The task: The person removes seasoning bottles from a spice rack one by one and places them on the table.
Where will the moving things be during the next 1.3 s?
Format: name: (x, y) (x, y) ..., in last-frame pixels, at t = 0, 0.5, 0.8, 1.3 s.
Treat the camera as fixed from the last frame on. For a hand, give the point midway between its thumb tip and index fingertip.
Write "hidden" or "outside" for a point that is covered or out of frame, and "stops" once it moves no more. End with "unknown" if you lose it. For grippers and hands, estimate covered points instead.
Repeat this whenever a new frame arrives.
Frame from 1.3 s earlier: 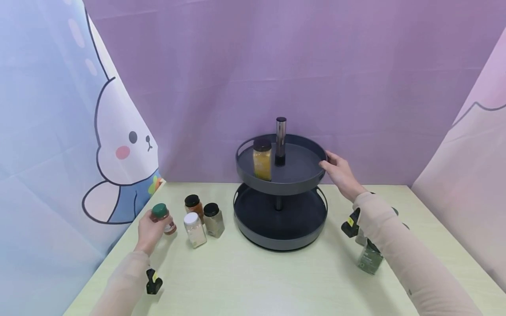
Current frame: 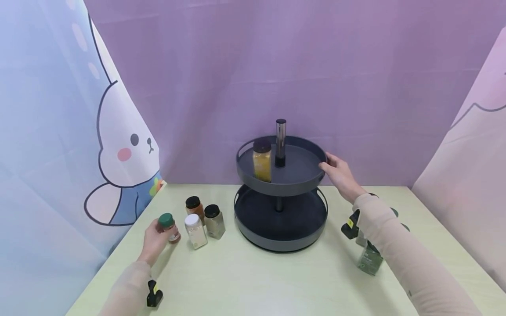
left hand: (170, 224) (170, 223) (171, 223) (166, 212)

